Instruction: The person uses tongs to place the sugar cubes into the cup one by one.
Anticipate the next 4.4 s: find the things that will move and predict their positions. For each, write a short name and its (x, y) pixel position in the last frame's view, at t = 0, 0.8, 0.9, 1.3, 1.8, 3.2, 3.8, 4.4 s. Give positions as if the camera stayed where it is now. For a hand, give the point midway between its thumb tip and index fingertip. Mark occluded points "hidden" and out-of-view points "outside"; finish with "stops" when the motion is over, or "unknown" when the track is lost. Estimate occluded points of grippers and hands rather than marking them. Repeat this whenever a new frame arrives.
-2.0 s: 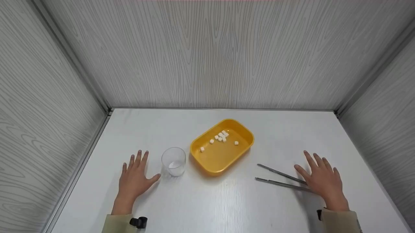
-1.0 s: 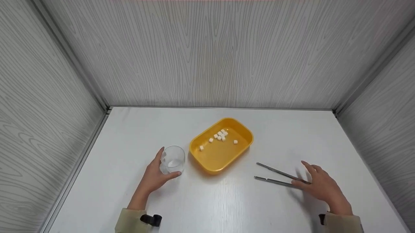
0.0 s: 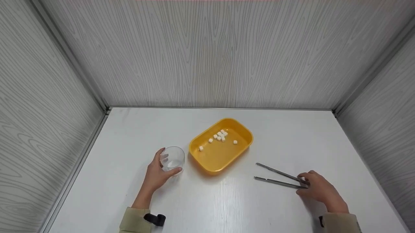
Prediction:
metal tongs: (283, 178) (280, 177) (280, 177) (283, 176) (283, 176) (276, 151) (253, 148) (234, 149)
right hand: (294, 183) (289, 183) (289, 184) (293, 183) (294, 181) (281, 157) (260, 152) (238, 152)

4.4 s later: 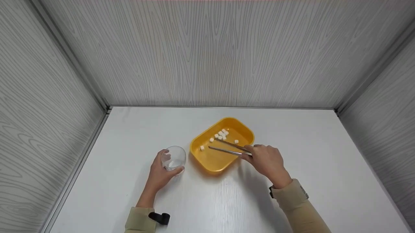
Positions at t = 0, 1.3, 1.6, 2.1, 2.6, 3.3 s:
metal tongs: (235, 149) (221, 151) stops
right hand: (240, 152) (227, 154) (226, 153) (227, 154) (229, 157) (231, 153)

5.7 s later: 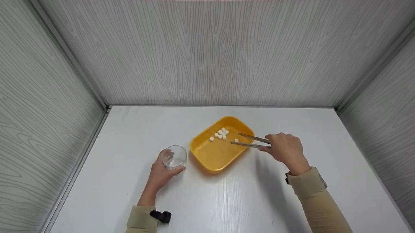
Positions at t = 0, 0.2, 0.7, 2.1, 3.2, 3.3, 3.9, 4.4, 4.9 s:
metal tongs: (257, 142) (257, 140) (255, 140) (250, 141) (247, 142) (247, 143) (241, 147) (229, 150) (210, 154)
white sugar cube: (236, 140) (236, 140) (236, 140) (236, 140) (227, 138) (226, 138) (219, 141) (207, 144) (186, 149)
right hand: (261, 145) (261, 144) (261, 142) (255, 139) (252, 145) (251, 146) (248, 153) (239, 156) (222, 160)

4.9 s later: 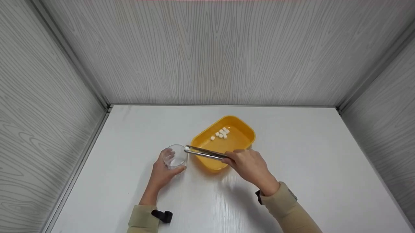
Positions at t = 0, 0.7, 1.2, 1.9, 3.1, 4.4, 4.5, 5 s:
metal tongs: (211, 154) (209, 152) (223, 147) (235, 145) (231, 142) stops
white sugar cube: (187, 148) (182, 159) stops
right hand: (223, 159) (219, 155) (231, 151) (242, 148) (238, 146) stops

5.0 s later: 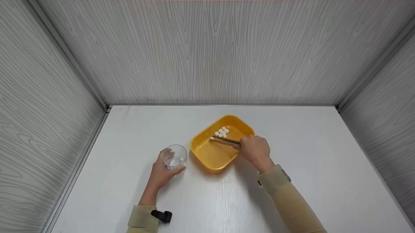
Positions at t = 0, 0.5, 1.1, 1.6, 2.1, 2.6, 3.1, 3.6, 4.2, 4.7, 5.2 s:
metal tongs: (230, 142) (230, 143) (228, 145) (219, 146) (205, 152) (212, 148) (226, 146) (235, 147) (242, 141) stops
white sugar cube: (212, 138) (210, 138) (206, 139) (195, 139) (182, 148) hidden hidden hidden hidden hidden hidden
right hand: (237, 145) (236, 147) (235, 149) (229, 153) (216, 158) (220, 153) (233, 151) (240, 150) (248, 147) stops

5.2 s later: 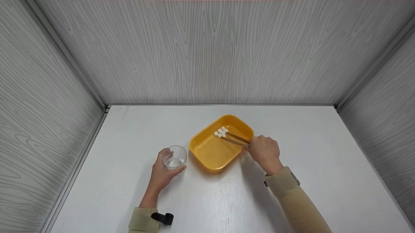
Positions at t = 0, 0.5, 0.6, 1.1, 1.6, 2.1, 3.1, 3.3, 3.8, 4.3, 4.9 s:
metal tongs: (241, 140) (240, 141) (240, 140) (239, 140) (241, 141) (239, 144) (233, 147) (229, 146) (214, 151) (209, 153) (231, 145)
white sugar cube: (224, 135) (224, 135) (224, 135) (224, 135) (224, 135) (221, 137) (211, 139) (207, 138) (191, 143) (179, 161) (179, 161)
right hand: (246, 145) (245, 146) (245, 146) (245, 145) (246, 145) (242, 145) (237, 150) (236, 151) (225, 156) (219, 160) (236, 150)

